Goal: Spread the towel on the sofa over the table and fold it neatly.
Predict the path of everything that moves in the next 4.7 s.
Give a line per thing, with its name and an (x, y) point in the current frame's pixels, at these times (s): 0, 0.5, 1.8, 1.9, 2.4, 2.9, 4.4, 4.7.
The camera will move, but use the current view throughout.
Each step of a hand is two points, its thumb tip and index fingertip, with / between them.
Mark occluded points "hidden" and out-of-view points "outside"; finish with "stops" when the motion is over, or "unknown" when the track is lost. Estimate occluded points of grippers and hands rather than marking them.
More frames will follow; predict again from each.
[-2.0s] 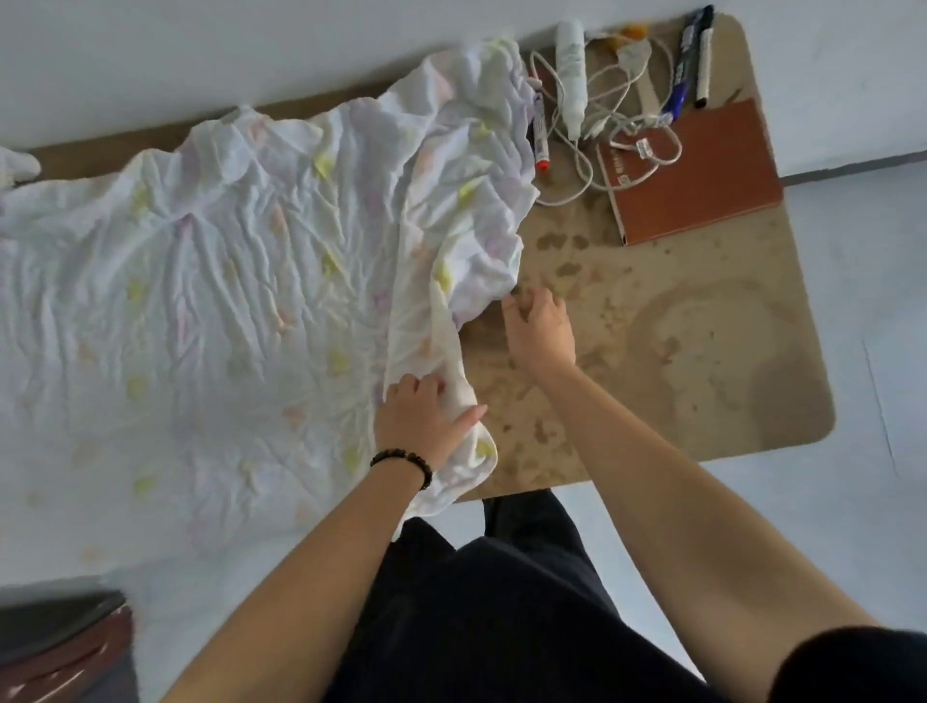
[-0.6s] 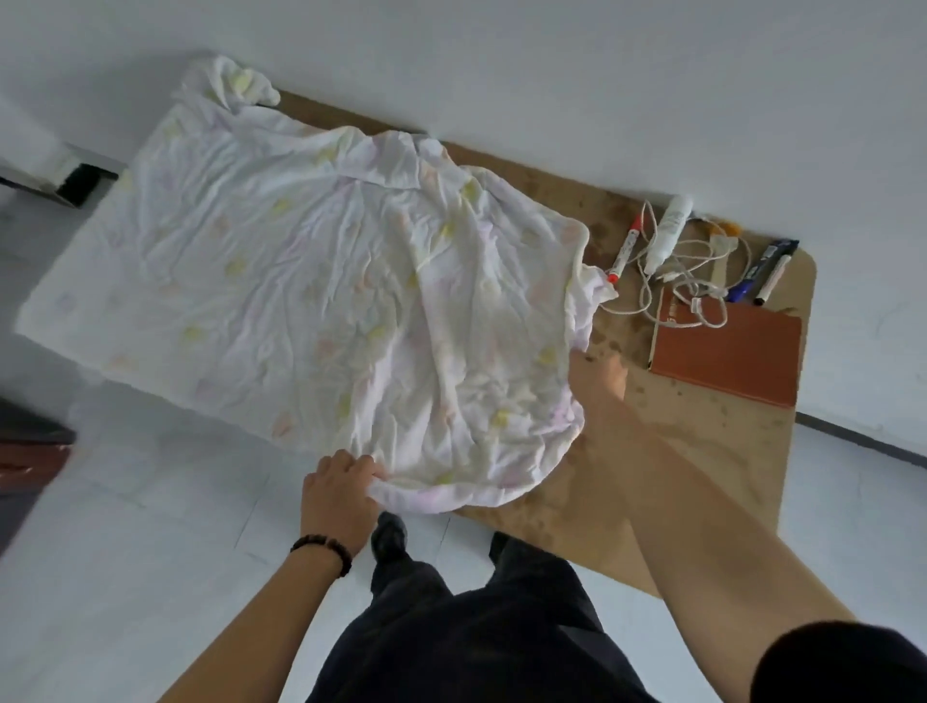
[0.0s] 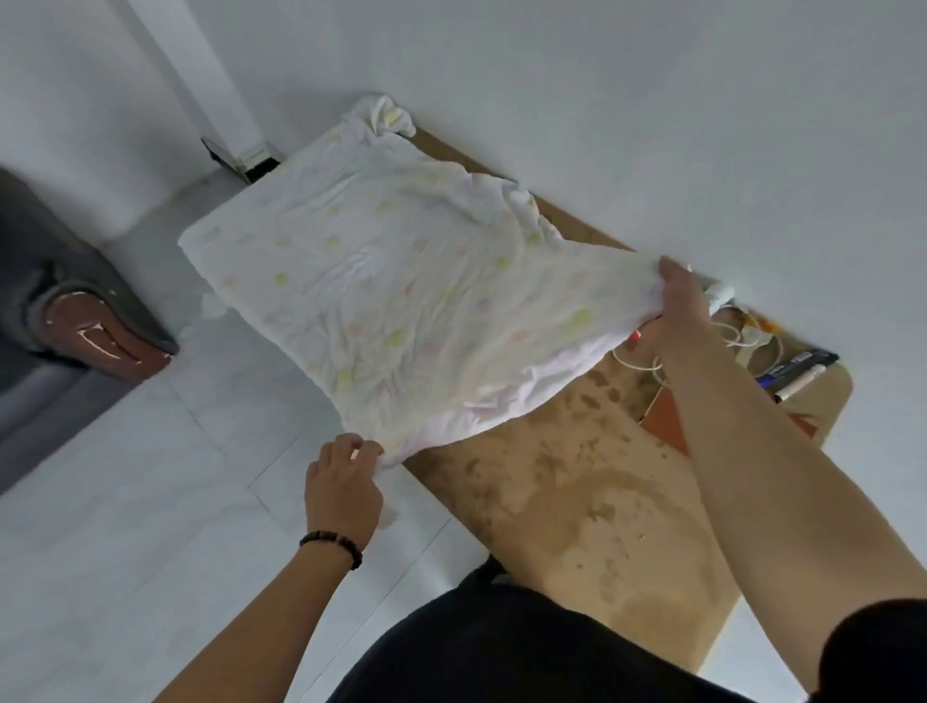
white towel with pastel dots and stripes: (406, 290) (393, 392) (548, 377) (553, 379) (544, 371) (500, 337) (462, 278) (446, 267)
left hand: (354, 496)/(372, 467) (381, 639)/(407, 600) outside/(568, 667) outside/(588, 674) (627, 620)/(597, 586) (489, 484)/(472, 448) (371, 228)/(370, 212) (376, 160)/(371, 140)
right hand: (657, 263)/(643, 269) (747, 411)/(765, 390) (823, 405)/(798, 378) (849, 392)/(830, 364) (768, 416)/(789, 366) (581, 427)/(581, 385) (423, 256)/(452, 245) (402, 204)/(430, 190)

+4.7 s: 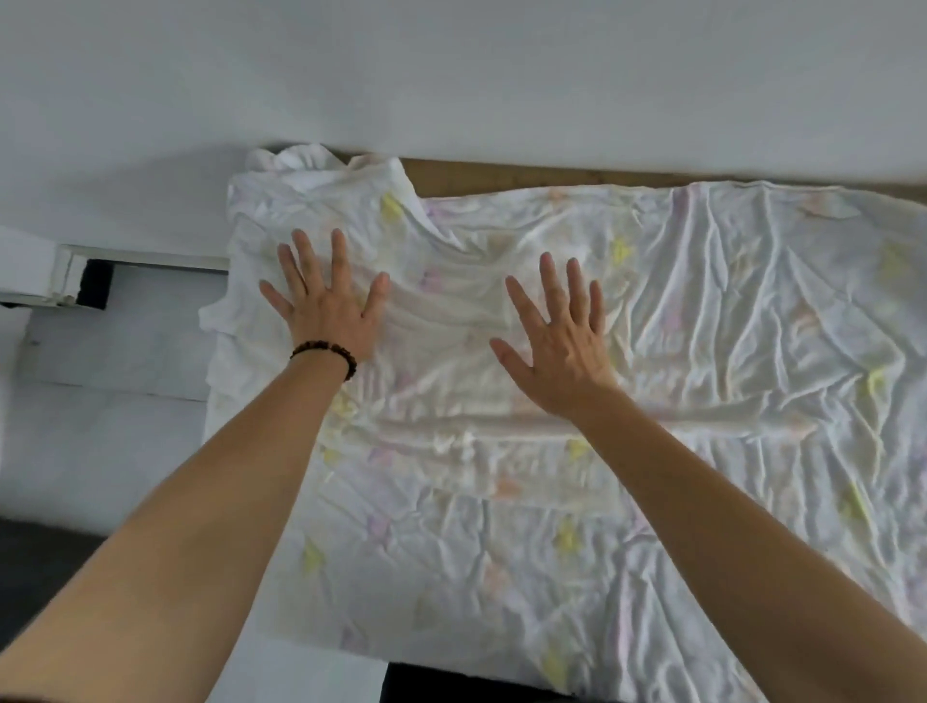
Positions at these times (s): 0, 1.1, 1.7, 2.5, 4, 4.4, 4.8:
white towel with pastel dots and stripes: (681, 420) (621, 418) (627, 405) (621, 428) (643, 427) (665, 484) (727, 537)
left hand: (381, 277)/(333, 239) (204, 116)/(205, 117) (356, 212)/(312, 170) (334, 442)/(297, 386) (436, 438)/(411, 389) (647, 648)/(613, 567) outside/(656, 640)
right hand: (498, 338)/(517, 278) (608, 152)/(614, 143) (488, 251)/(539, 200) (390, 467)/(426, 395) (456, 320)/(498, 270) (771, 648)/(849, 607) outside

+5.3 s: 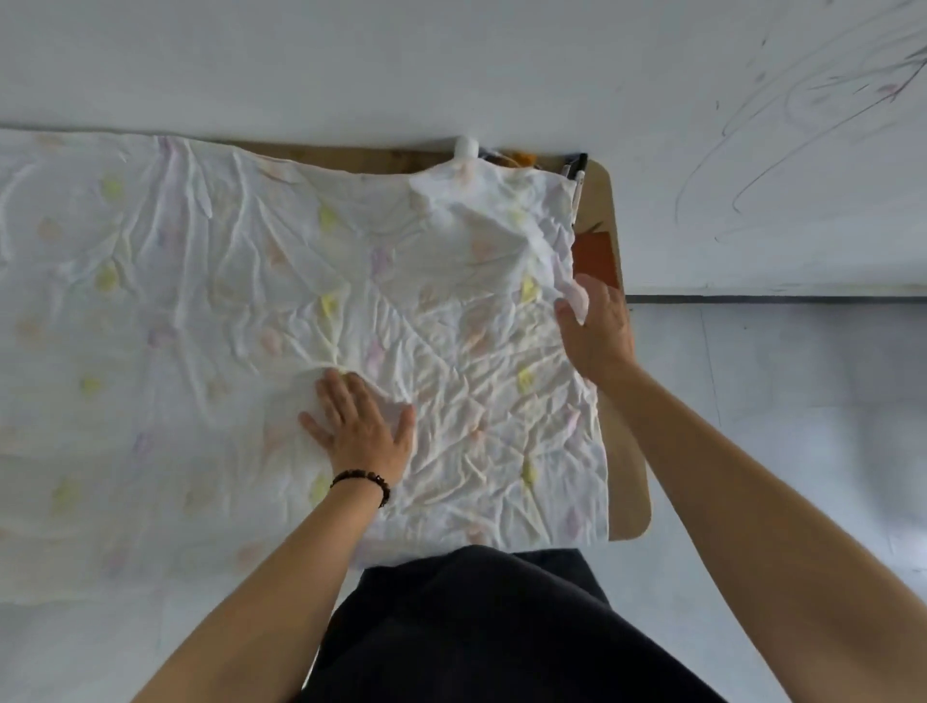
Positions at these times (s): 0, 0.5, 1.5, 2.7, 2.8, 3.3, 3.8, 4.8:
white towel with pastel dots and stripes: (167, 341) (271, 312) (470, 369) (344, 381) (344, 384) (333, 375) (371, 334) (299, 423)
left hand: (410, 405)/(353, 377) (603, 439)/(576, 439) (654, 594)/(648, 580) (597, 499)/(573, 480) (596, 518)/(579, 503) (608, 495)/(595, 488) (623, 528)/(613, 522) (412, 631)/(392, 632)
right hand: (560, 300)/(579, 276) (567, 227)/(575, 242) (647, 87)/(621, 58) (599, 216)/(615, 208) (602, 217)/(615, 206) (605, 230)/(609, 219) (571, 248)/(571, 252) (469, 121)/(456, 73)

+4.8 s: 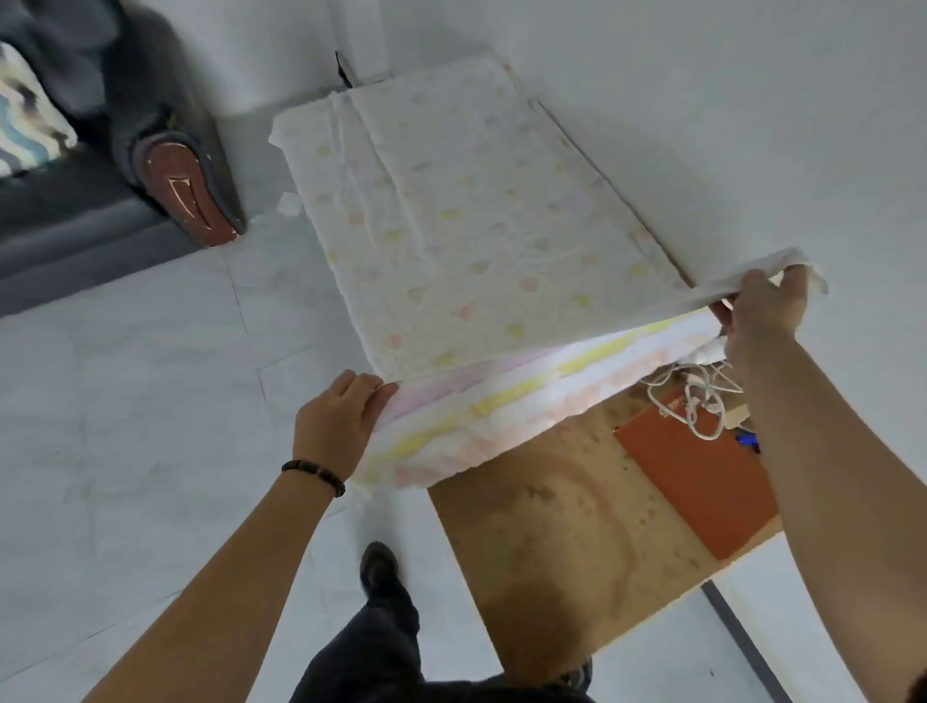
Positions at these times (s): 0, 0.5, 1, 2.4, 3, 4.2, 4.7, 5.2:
white towel with pastel dots and stripes: (485, 268) (428, 219) (442, 218) (434, 187) (452, 230) (467, 234) (470, 239) (470, 212)
left hand: (388, 383)/(373, 395) (297, 270)/(292, 277) (327, 215)/(322, 224) (361, 186)/(389, 172) (561, 150)/(553, 155) (564, 129)/(558, 130) (573, 125)/(566, 129) (498, 200)/(519, 184)
right hand: (752, 279)/(778, 254) (618, 202)/(652, 185) (553, 150)/(565, 136) (426, 201)/(467, 210) (615, 229)/(635, 225) (637, 240)/(643, 239) (680, 261)/(689, 274) (532, 226)/(572, 237)

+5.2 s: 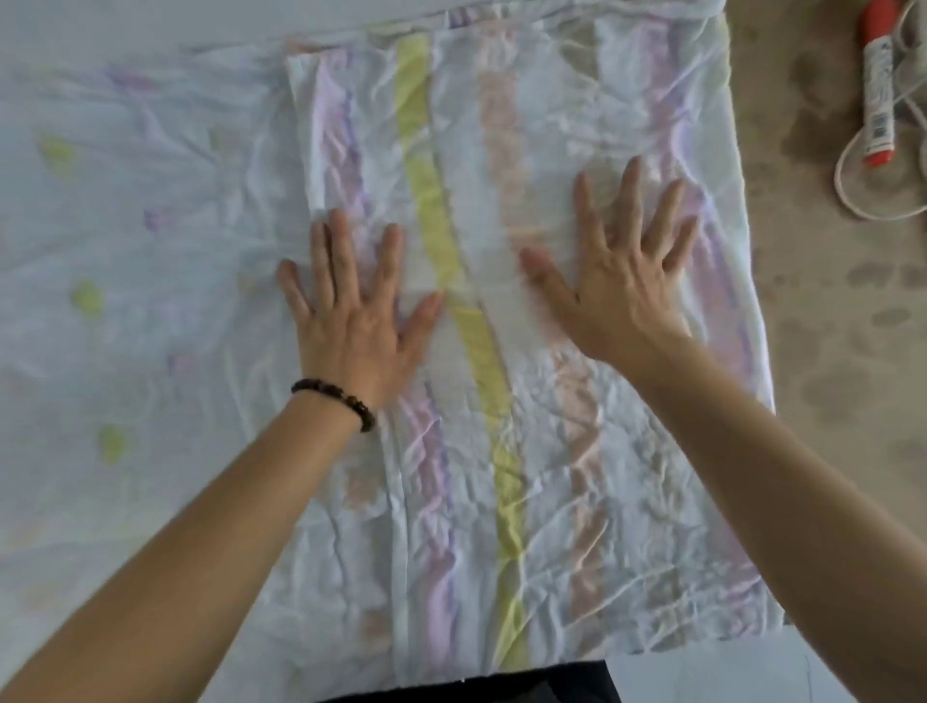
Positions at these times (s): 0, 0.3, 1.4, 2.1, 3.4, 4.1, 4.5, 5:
white towel with pastel dots and stripes: (398, 348) (383, 356) (393, 470) (412, 515) outside (108, 529) (115, 442) (79, 443)
left hand: (432, 294)/(393, 225) (411, 363)/(374, 335) (450, 647)/(421, 578) (465, 624)/(419, 587) outside outside outside outside
right hand: (535, 249)/(587, 173) (538, 330)/(594, 265) (557, 603)/(574, 550) (620, 601)/(631, 580) outside (4, 644)/(36, 567) outside outside

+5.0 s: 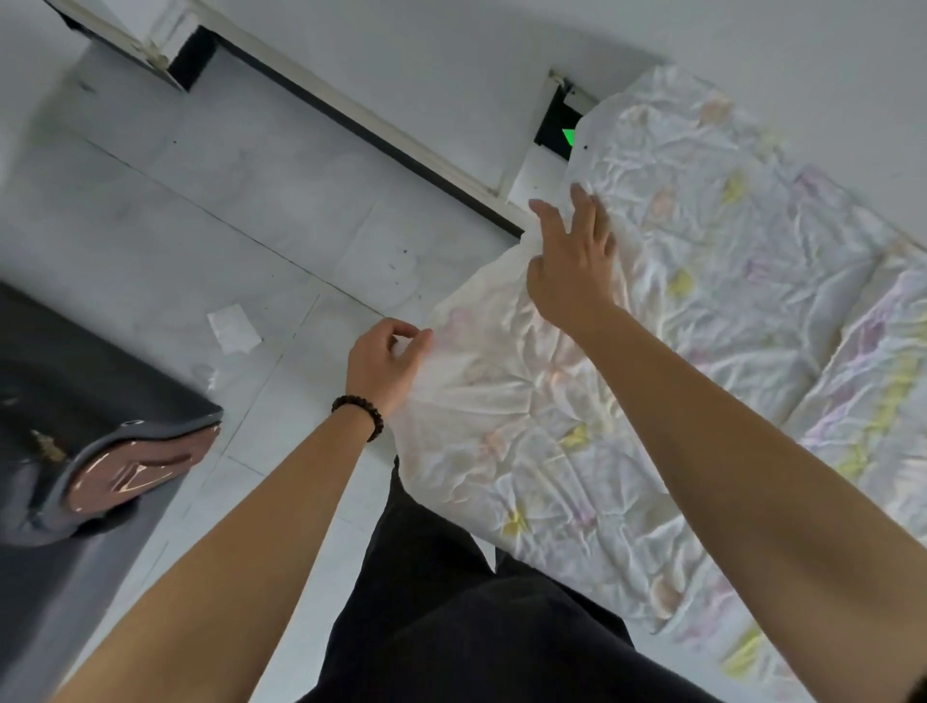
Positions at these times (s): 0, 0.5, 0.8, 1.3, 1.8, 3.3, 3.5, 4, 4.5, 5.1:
white towel with pastel dots and stripes: (768, 399) (762, 390) (759, 418) (761, 445) (715, 389) (854, 529) (846, 528) (811, 474) (842, 511) (895, 559)
left hand: (430, 331)/(420, 340) (551, 486)/(558, 430) (606, 538)/(609, 464) (577, 564)/(573, 494) (448, 312)/(461, 349) (746, 672)/(738, 640) (722, 550)/(717, 529) (788, 480)/(802, 493) (789, 552)/(779, 538) outside
right hand: (548, 261)/(538, 203) (590, 300)/(610, 264) (671, 368)/(712, 326) (665, 372)/(717, 326) (509, 226)/(494, 203) (813, 529)/(812, 477) (804, 548)/(795, 532) (759, 644)/(755, 641) outside outside

